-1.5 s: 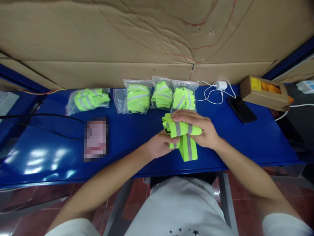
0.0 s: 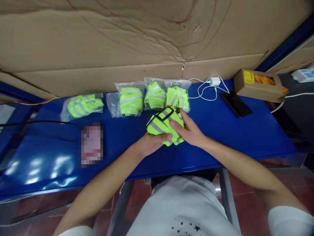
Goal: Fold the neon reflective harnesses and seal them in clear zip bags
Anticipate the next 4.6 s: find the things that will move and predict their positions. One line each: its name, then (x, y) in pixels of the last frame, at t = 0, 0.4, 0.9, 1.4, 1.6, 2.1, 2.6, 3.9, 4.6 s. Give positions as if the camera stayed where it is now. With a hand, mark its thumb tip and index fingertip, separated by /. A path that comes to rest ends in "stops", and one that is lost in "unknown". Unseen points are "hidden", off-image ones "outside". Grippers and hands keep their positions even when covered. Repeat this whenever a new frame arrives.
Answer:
neon reflective harness: (166, 126) (164, 124) (170, 128) (171, 124) (172, 124) (173, 126) (173, 125) (176, 117) (191, 103)
clear zip bag: (113, 105) (113, 105) (113, 105) (113, 105) (113, 105) (113, 105) (113, 105) (104, 90) (140, 122)
left hand: (175, 135)/(177, 117) (176, 133)/(174, 117) (173, 134)/(174, 114) (166, 128)/(174, 110) (167, 127)/(175, 111) (168, 129)/(175, 114) (166, 131)/(174, 112) (107, 99)/(98, 88) (160, 134)/(162, 105)
right hand: (170, 122)/(165, 106) (173, 122)/(164, 111) (183, 123)/(164, 113) (168, 120)/(170, 111) (169, 121)/(170, 111) (169, 119)/(168, 115) (166, 126)/(167, 115) (171, 117)/(176, 107) (187, 100)/(193, 93)

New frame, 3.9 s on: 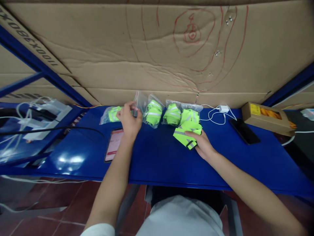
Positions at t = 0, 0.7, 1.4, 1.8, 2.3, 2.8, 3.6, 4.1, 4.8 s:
neon reflective harness: (188, 133) (201, 124) (187, 136) (185, 139) (185, 142) (185, 140) (182, 140) (184, 143) (182, 138)
clear zip bag: (139, 106) (159, 132) (158, 136) (150, 137) (153, 139) stops
left hand: (139, 112)/(135, 104) (172, 146)/(178, 122) (181, 146)/(179, 119) (180, 149)/(182, 122) (182, 152)/(184, 123) (183, 151)/(190, 130) (183, 147)/(190, 130) (185, 146)/(189, 127) (184, 148)/(185, 122)
right hand: (185, 132)/(189, 125) (199, 121)/(204, 116) (183, 139)/(186, 124) (182, 137)/(182, 129) (182, 138)/(181, 133) (182, 138)/(183, 131) (181, 141)/(179, 131) (184, 139)/(179, 139) (181, 136)/(182, 127)

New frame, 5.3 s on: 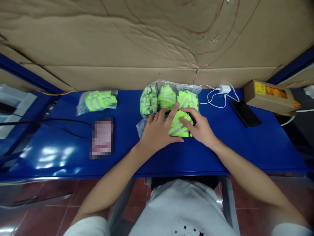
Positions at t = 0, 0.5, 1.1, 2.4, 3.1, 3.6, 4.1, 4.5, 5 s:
neon reflective harness: (181, 125) (182, 129) (183, 127) (173, 125) (173, 123) (174, 127) (177, 135) (173, 141) (175, 146)
clear zip bag: (143, 127) (148, 128) (150, 126) (159, 127) (159, 127) (165, 130) (173, 143) (172, 145) (175, 147)
left hand: (181, 140)/(178, 105) (180, 140)/(174, 116) (180, 137)/(177, 115) (179, 132)/(176, 118) (174, 131)/(175, 117) (181, 133)/(177, 118) (182, 121)/(184, 124) (181, 125)/(182, 127) (184, 125)/(186, 127)
right hand: (180, 119)/(180, 112) (181, 121)/(181, 118) (183, 121)/(181, 113) (183, 129)/(172, 126) (177, 127)/(180, 119) (180, 127)/(179, 122) (181, 128)/(177, 113) (181, 127)/(176, 122) (183, 126)/(178, 118)

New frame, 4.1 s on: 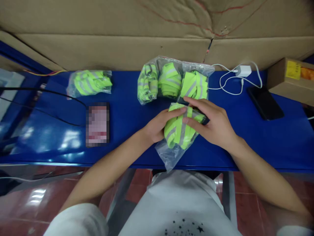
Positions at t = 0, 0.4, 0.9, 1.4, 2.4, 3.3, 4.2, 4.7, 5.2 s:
neon reflective harness: (181, 127) (176, 133) (178, 139) (171, 144) (174, 134) (176, 128) (175, 143) (175, 143) (175, 136)
clear zip bag: (176, 136) (174, 138) (178, 140) (172, 143) (174, 133) (176, 124) (176, 141) (177, 141) (176, 133)
left hand: (188, 109)/(189, 113) (186, 115)/(186, 117) (191, 116)/(192, 117) (189, 118)/(190, 120) (182, 104)/(184, 104) (175, 99)/(178, 98) (189, 117)/(190, 113) (190, 116)/(190, 114) (182, 107)/(183, 105)
right hand: (186, 118)/(182, 99) (186, 117)/(181, 110) (189, 116)/(183, 106) (184, 129)/(173, 109) (184, 114)/(183, 99) (193, 103)/(193, 101) (192, 116)/(181, 123) (193, 105)/(184, 98) (191, 114)/(185, 109)

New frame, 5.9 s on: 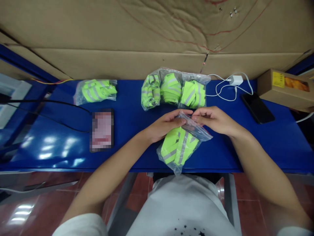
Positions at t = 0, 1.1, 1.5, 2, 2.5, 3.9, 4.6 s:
neon reflective harness: (178, 145) (173, 138) (174, 140) (173, 137) (179, 131) (179, 128) (182, 131)
clear zip bag: (181, 142) (175, 135) (176, 138) (175, 134) (180, 130) (179, 125) (182, 127)
left hand: (190, 121)/(193, 113) (182, 114)/(184, 111) (185, 115)/(186, 113) (182, 109)/(183, 109) (178, 104)/(183, 107) (168, 98)/(174, 100) (170, 99)/(178, 100)
right hand: (192, 119)/(192, 122) (192, 121)/(193, 124) (203, 119)/(199, 120) (197, 125)/(198, 128) (197, 110)/(198, 115) (196, 104)/(197, 109) (197, 106)/(200, 111)

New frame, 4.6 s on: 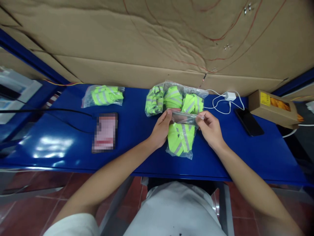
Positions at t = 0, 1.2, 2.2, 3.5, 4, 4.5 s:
neon reflective harness: (181, 138) (181, 136) (184, 140) (185, 145) (185, 147) (186, 148)
clear zip bag: (182, 134) (182, 132) (184, 135) (185, 140) (186, 141) (186, 143)
left hand: (173, 109)/(179, 110) (171, 107)/(180, 106) (176, 112)/(186, 111) (185, 118)/(193, 114) (186, 120)/(194, 115) (189, 126)/(195, 118)
right hand: (196, 117)/(198, 121) (198, 117)/(201, 120) (196, 121)/(197, 123) (193, 125)/(193, 126) stops

